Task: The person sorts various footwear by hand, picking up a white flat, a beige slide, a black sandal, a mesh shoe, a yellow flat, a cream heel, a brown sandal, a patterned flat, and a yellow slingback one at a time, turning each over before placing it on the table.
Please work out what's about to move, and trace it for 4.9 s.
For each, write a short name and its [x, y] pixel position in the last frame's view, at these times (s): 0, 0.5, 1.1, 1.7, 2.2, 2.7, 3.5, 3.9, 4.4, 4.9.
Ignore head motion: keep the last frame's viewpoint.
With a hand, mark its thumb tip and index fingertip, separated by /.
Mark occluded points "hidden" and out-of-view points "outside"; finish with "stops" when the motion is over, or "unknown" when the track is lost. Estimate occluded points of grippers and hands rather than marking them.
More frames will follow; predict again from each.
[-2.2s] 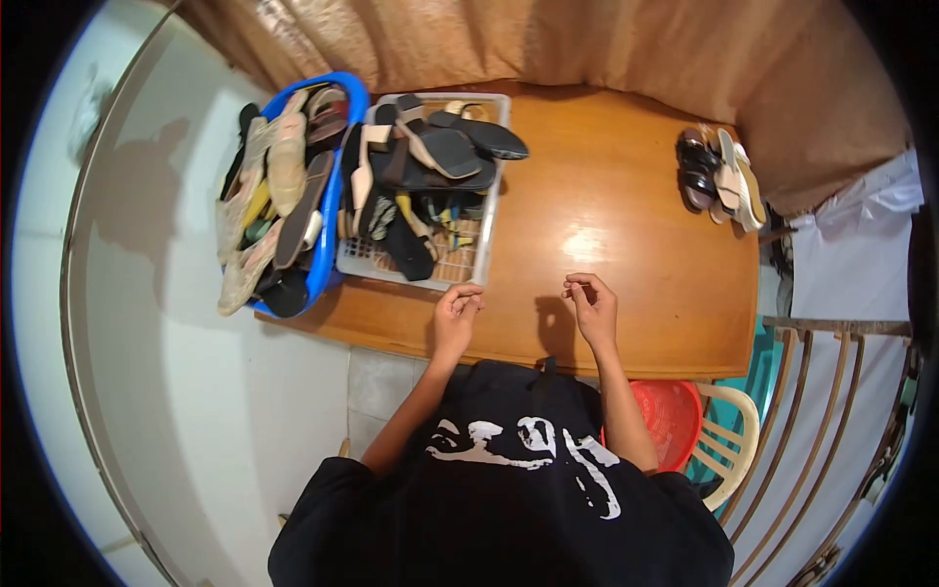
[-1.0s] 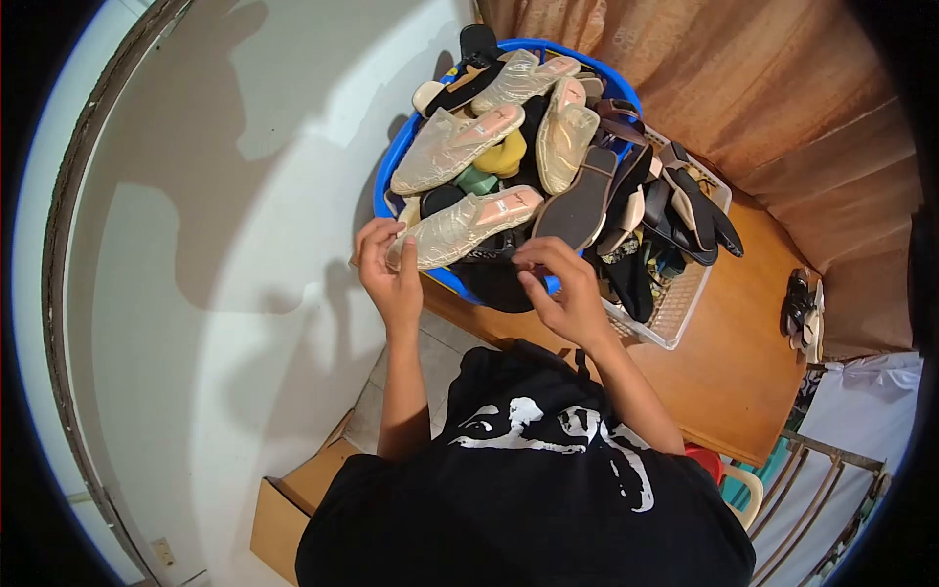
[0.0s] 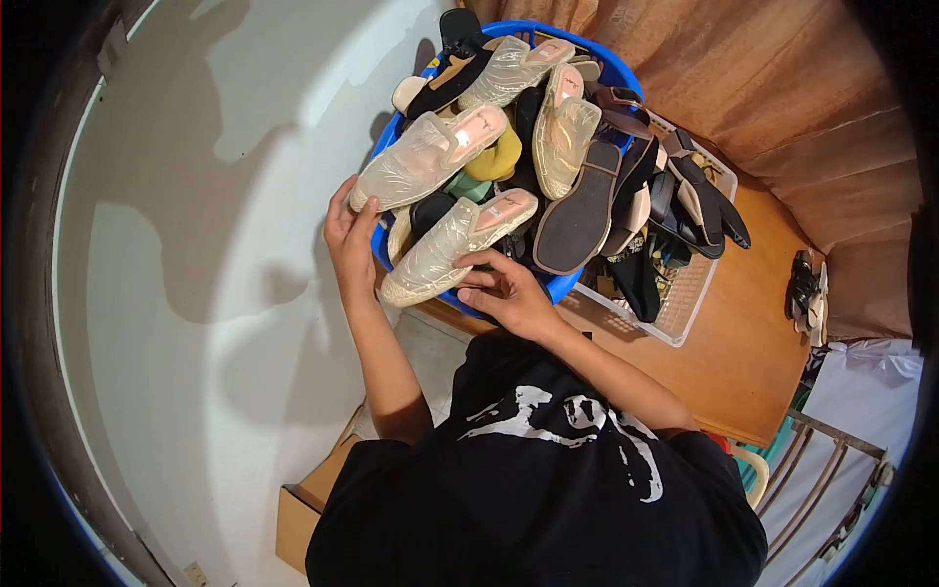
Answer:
beige mesh mule: [424, 158] [372, 179] [536, 277] [679, 368] [700, 378] [697, 350] [655, 302] [650, 281] [691, 296] [709, 307]
beige mesh mule: [455, 247] [511, 273] [658, 330] [717, 383] [734, 387] [745, 355] [739, 375] [712, 371] [717, 383] [723, 380]
left hand: [372, 198]/[356, 176] [293, 197]/[280, 178] [517, 193]/[532, 190] [722, 315]/[722, 314] [699, 350]/[711, 341] [699, 327]/[726, 314] [644, 280]/[666, 257] [638, 268]/[668, 240] [693, 272]/[714, 246] [714, 288]/[736, 272]
right hand: [461, 297]/[456, 264] [537, 328]/[545, 287] [710, 382]/[721, 340] [773, 365]/[760, 343] [768, 396]/[771, 363] [780, 369]/[772, 343] [779, 415]/[781, 372] [738, 405]/[765, 395] [732, 420]/[755, 384] [736, 408]/[762, 372]

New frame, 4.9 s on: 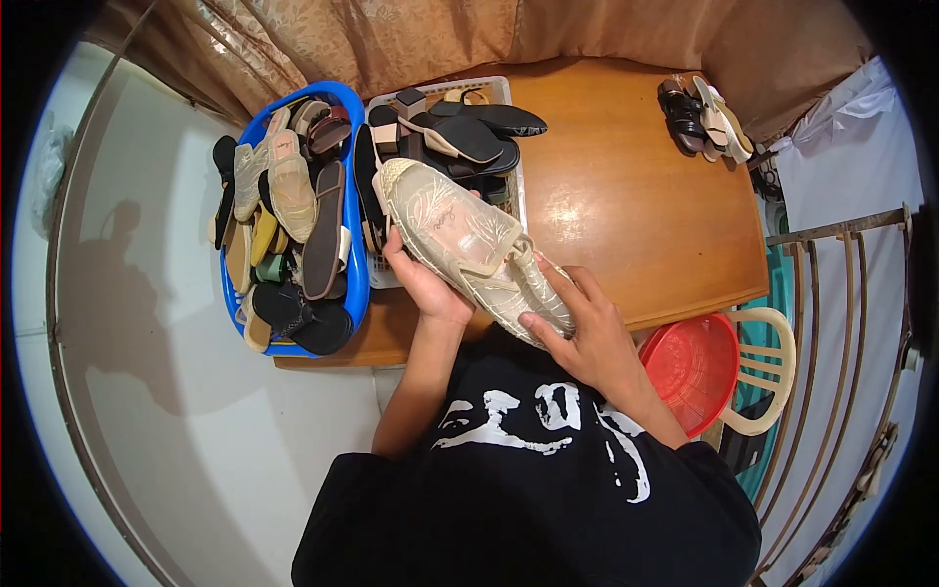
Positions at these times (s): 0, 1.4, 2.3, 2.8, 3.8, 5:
beige mesh mule: [452, 232] [598, 176] [666, 137] [660, 97] [659, 95] [651, 99]
beige mesh mule: [521, 291] [656, 245] [675, 180] [665, 130] stops
left hand: [390, 225]/[437, 183] [552, 138]/[575, 135] [651, 127]/[638, 121] [649, 89]/[640, 83] [646, 86]/[636, 79] [523, 276]/[518, 255]
right hand: [529, 318]/[541, 255] [680, 301]/[672, 251] [682, 204]/[697, 174] [663, 151]/[685, 133] [667, 145]/[688, 130] [535, 273]/[531, 250]

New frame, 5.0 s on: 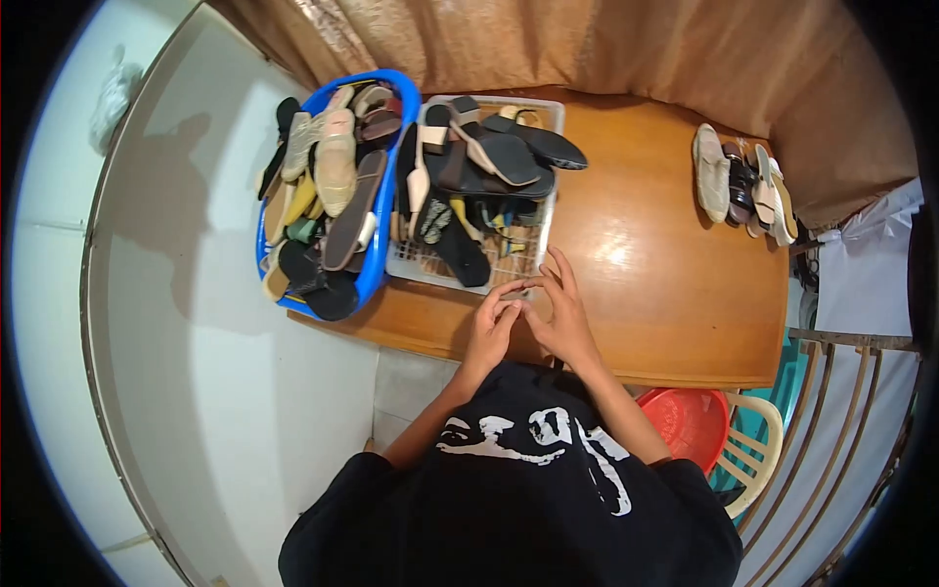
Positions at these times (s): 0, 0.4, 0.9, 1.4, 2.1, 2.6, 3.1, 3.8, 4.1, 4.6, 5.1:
yellow slingback flat: [299, 198] [299, 198] [299, 198] [273, 208] [258, 253] [288, 268] [333, 257] [463, 295] [482, 288] [447, 244] [445, 232]
yellow slingback flat: hidden hidden [311, 205] [311, 205] [302, 197] [265, 233] [365, 255] [512, 299] [535, 292] [470, 309] [462, 315]
left hand: [518, 303]/[521, 283] [392, 296]/[398, 283] [293, 253]/[280, 239] [258, 230]/[254, 226] [216, 260]/[220, 266] [234, 249]/[252, 227] [283, 214]/[304, 200] [437, 266]/[457, 252] [475, 324]/[482, 275] [438, 302]/[447, 243] [434, 277]/[443, 231]
right hand: [528, 304]/[530, 282] [420, 299]/[424, 284] [310, 265]/[306, 254] [301, 258]/[300, 246] [305, 225]/[311, 196] [286, 251]/[301, 252] [358, 316]/[369, 268] [496, 337]/[500, 313] [520, 321]/[528, 298] [463, 351]/[501, 287] [471, 336]/[464, 309]

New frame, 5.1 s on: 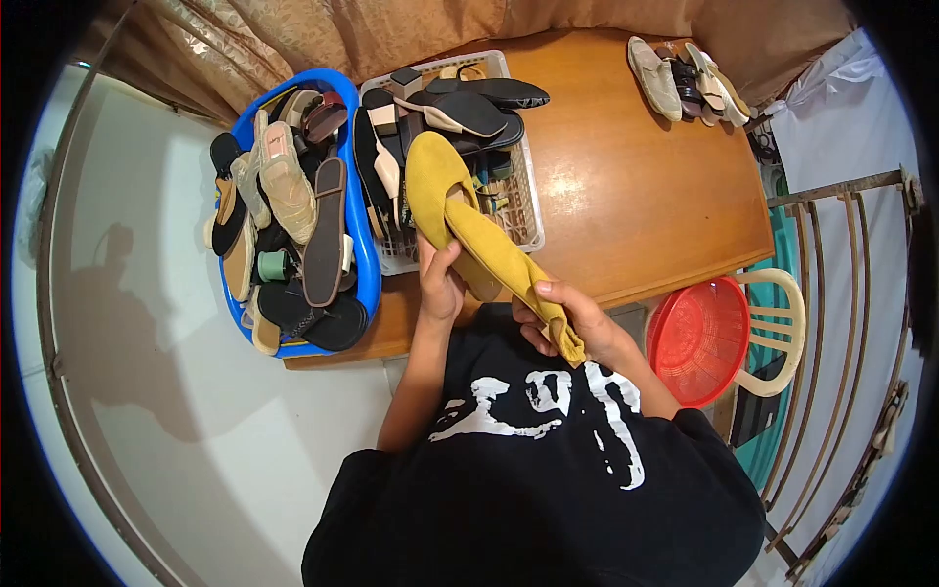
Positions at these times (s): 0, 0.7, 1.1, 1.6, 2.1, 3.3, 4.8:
yellow slingback flat: [442, 201] [456, 209] [464, 219] [460, 202] [425, 198] [533, 178] [621, 97]
yellow slingback flat: [511, 273] [509, 254] [516, 257] [504, 260] [482, 261] [557, 205] [627, 104]
left hand: [456, 248]/[443, 199] [466, 224]/[453, 193] [462, 217]/[474, 207] [424, 210]/[460, 187] [374, 181]/[425, 147] [511, 165]/[550, 139] [617, 87]/[607, 83]
right hand: [536, 289]/[502, 270] [532, 291]/[534, 216] [543, 299]/[540, 223] [517, 297]/[521, 228] [497, 331]/[501, 227] [569, 278]/[571, 248] [649, 137]/[642, 133]

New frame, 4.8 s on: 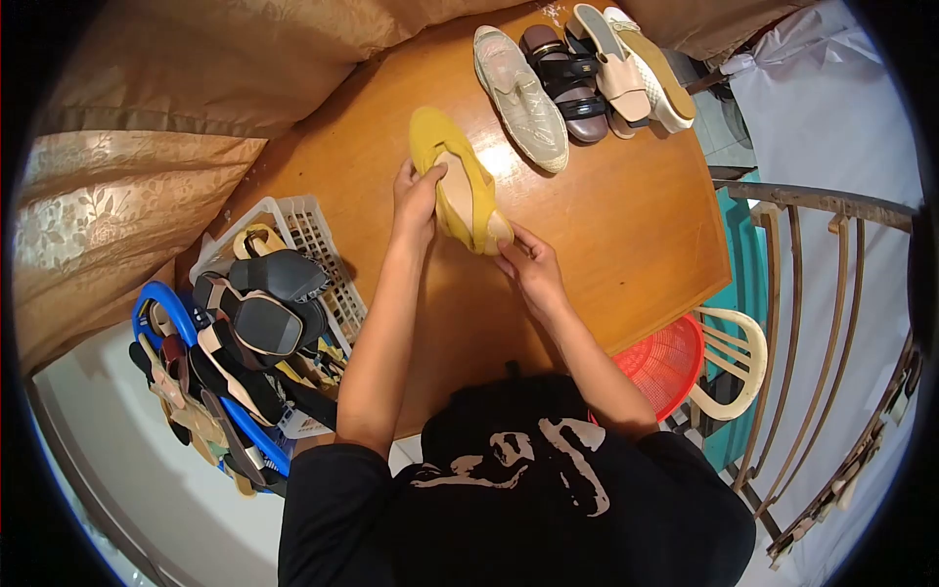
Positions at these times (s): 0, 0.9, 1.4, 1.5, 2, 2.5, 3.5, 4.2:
yellow slingback flat: [452, 179] [467, 113] stops
yellow slingback flat: [462, 189] [474, 120] stops
cream block-heel sandal: [235, 370] [235, 370] [235, 370] [235, 370] [235, 370] [235, 370] [235, 370] [269, 396]
left hand: [443, 164]/[434, 152] [451, 103]/[436, 94] [456, 112]/[415, 93] [454, 135]/[408, 108] [431, 363]/[418, 341] [363, 455]/[349, 445] [304, 446]/[277, 425] [293, 434]/[285, 423]
right hand: [501, 241]/[498, 223] [508, 158]/[504, 153] [504, 173]/[517, 164] [499, 193]/[513, 175] [433, 334]/[438, 289] [379, 446]/[374, 423] [286, 445]/[283, 427] [304, 425]/[297, 409]

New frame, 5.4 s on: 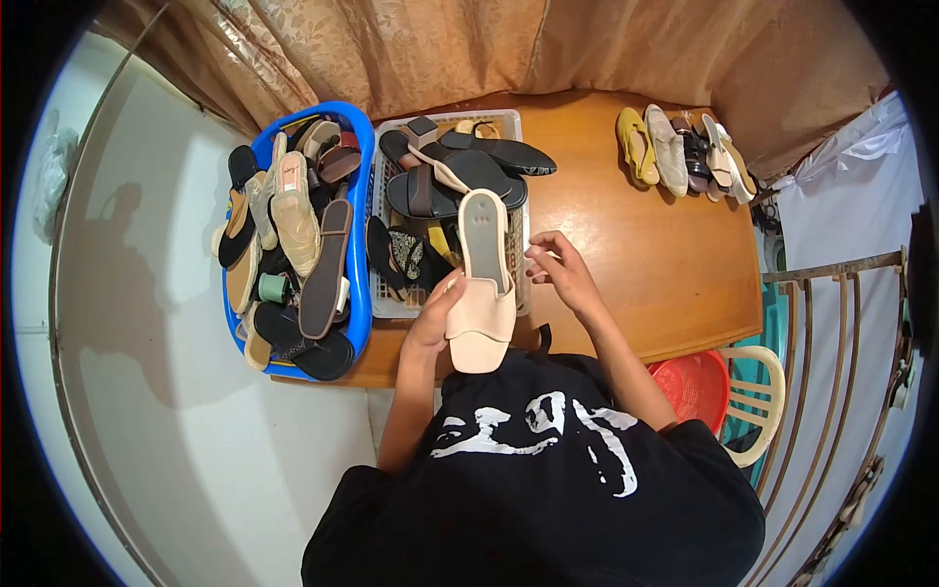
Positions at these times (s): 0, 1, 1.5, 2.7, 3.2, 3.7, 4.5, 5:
cream block-heel sandal: [481, 282] [411, 290] [483, 284] [505, 306] [500, 321] [489, 319] [495, 331] [471, 336]
cream block-heel sandal: [461, 163] [478, 221] [540, 293] [535, 286] [535, 293] [527, 292] [541, 341] [520, 328]
left hand: [458, 272]/[485, 263] [390, 280]/[422, 261] [478, 275]/[488, 241] [438, 251]/[476, 233] [464, 225]/[475, 223] [466, 229]/[486, 222] [503, 242]/[515, 233] [471, 232]/[483, 232]
right hand: [532, 249]/[532, 245] [501, 262]/[506, 211] [553, 318]/[563, 290] [553, 318]/[554, 290] [550, 320]/[538, 278] [555, 298]/[558, 272] [551, 286]/[529, 264] [552, 312]/[559, 288]

